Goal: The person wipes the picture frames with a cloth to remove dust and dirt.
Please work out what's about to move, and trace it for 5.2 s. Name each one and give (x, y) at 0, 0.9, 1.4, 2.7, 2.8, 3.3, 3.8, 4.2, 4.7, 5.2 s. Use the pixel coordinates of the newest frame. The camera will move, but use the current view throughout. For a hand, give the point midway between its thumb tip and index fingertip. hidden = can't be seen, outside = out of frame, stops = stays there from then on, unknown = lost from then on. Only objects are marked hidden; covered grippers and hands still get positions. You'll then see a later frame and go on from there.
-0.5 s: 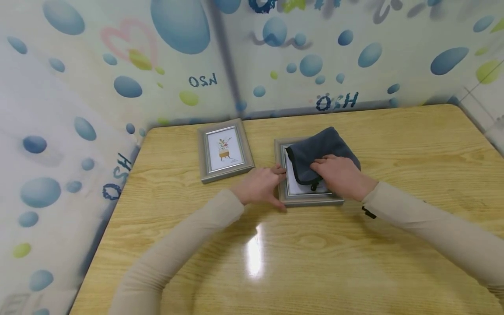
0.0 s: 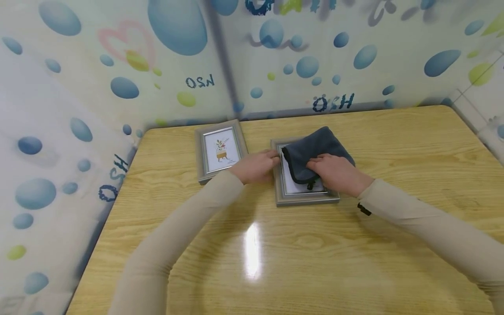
dark blue-grey cloth: (317, 155) (318, 167) (304, 167) (304, 174) (310, 174) (303, 179) (324, 177) (322, 177) (322, 177) (290, 190)
left hand: (270, 169) (272, 168) (270, 164) (271, 166) (271, 167) (272, 165) (269, 169) (273, 158) (279, 147) (280, 147)
right hand: (310, 171) (312, 183) (292, 186) (296, 190) (304, 190) (295, 194) (318, 194) (316, 192) (315, 192) (293, 205)

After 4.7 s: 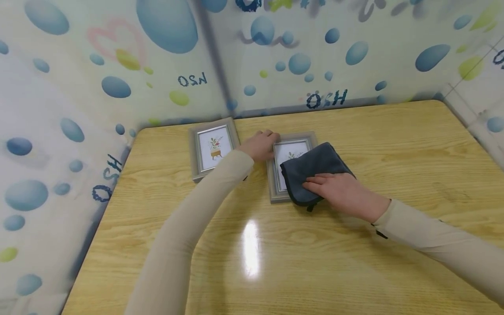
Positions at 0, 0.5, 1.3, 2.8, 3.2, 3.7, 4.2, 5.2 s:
dark blue-grey cloth: (315, 173) (283, 187) (290, 184) (278, 200) (315, 196) (284, 200) (315, 199) (315, 164)
right hand: (309, 189) (287, 202) (292, 199) (279, 214) (317, 207) (285, 213) (318, 211) (325, 168)

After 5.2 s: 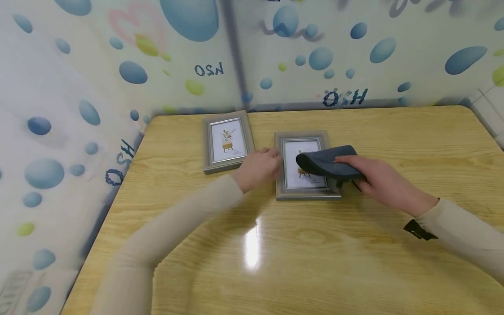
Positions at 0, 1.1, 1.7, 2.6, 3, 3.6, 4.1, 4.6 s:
dark blue-grey cloth: (331, 164) (295, 134) (293, 151) (298, 153) (310, 135) (303, 134) (296, 147) (306, 131)
grey picture frame with plant print: (305, 164) (305, 164) (305, 164) (310, 168) (321, 168) stops
left hand: (276, 167) (276, 185) (275, 193) (276, 193) (286, 194) (286, 196) stops
right hand: (341, 169) (280, 146) (283, 163) (286, 166) (294, 144) (290, 144) (287, 163) (293, 141)

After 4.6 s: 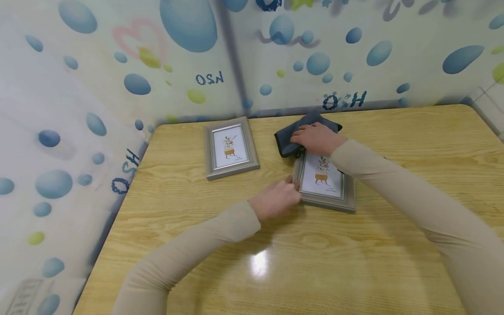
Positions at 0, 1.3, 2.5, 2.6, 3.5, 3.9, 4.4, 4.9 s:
dark blue-grey cloth: (306, 135) (301, 152) (307, 177) (307, 178) (305, 182) (305, 162) (305, 185) (310, 167)
left hand: (287, 202) (293, 201) (292, 142) (294, 142) (295, 150) (292, 144) stops
right hand: (293, 145) (293, 163) (306, 191) (305, 192) (303, 195) (298, 175) (301, 198) (301, 182)

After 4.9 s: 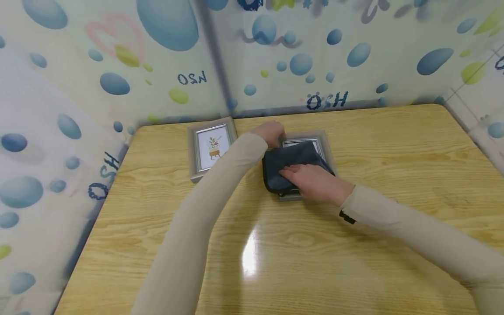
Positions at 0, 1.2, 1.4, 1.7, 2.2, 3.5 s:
dark blue-grey cloth: (295, 167) (279, 191) (279, 184) (280, 165) (280, 198) (350, 151)
left hand: (279, 145) (278, 147) (277, 146) (272, 144) (278, 147) (280, 183)
right hand: (286, 182) (274, 208) (271, 200) (268, 183) (280, 213) (359, 143)

